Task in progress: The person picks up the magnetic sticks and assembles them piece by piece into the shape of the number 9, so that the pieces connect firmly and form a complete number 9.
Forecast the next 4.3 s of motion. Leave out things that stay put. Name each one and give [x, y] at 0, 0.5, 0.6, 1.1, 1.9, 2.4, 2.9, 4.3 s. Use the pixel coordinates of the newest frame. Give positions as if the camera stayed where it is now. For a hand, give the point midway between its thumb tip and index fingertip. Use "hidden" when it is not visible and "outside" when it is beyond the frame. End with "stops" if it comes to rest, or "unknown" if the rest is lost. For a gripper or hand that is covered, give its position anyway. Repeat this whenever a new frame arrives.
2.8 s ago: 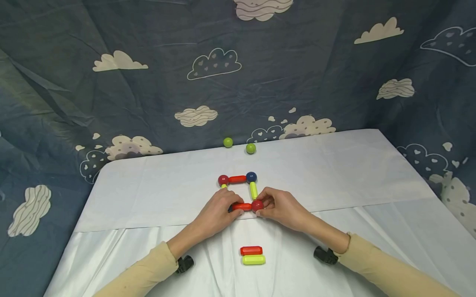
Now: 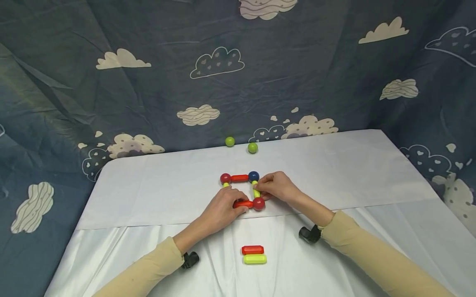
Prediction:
red magnetic stick: [253, 250] [253, 250] [253, 250] [253, 250] [257, 238] [264, 222] stops
right hand: [263, 186] [267, 206] [267, 214] [257, 247] [262, 235] [270, 217] stops

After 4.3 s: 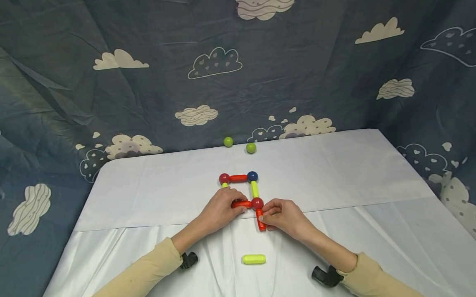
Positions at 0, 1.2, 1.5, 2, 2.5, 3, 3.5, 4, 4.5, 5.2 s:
green magnetic ball: [251, 148] [251, 148] [251, 148] [251, 148] [251, 147] [245, 152] [250, 220] [261, 236] stops
left hand: [255, 205] [254, 203] [254, 172] [254, 146] [259, 147] [255, 153] [258, 221] [266, 239] stops

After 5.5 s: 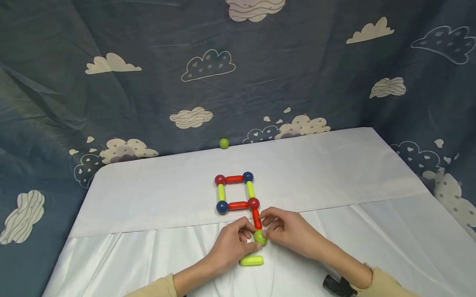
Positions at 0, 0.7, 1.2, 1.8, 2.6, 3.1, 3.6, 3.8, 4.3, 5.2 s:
yellow-green magnetic stick: [251, 261] [251, 261] [243, 247] [244, 239] stops
green magnetic ball: [224, 144] [224, 144] [224, 144] [224, 144] [224, 144] [224, 144] [225, 143] [223, 144] [211, 159] [223, 242]
left hand: [266, 238] [256, 255] [247, 249] [247, 241] [221, 163] [227, 142] [232, 144] [231, 144] [219, 159] [231, 241]
right hand: [268, 225] [266, 237] stops

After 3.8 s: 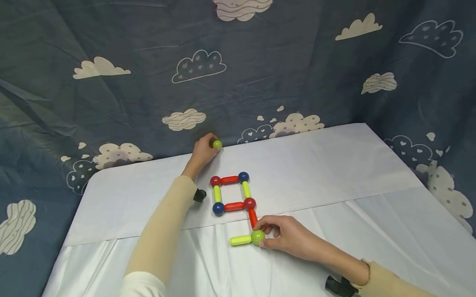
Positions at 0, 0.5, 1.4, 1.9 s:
green magnetic ball: [217, 145] [205, 161] [219, 244] [219, 244]
left hand: [225, 144] [214, 160] [228, 243] [229, 242]

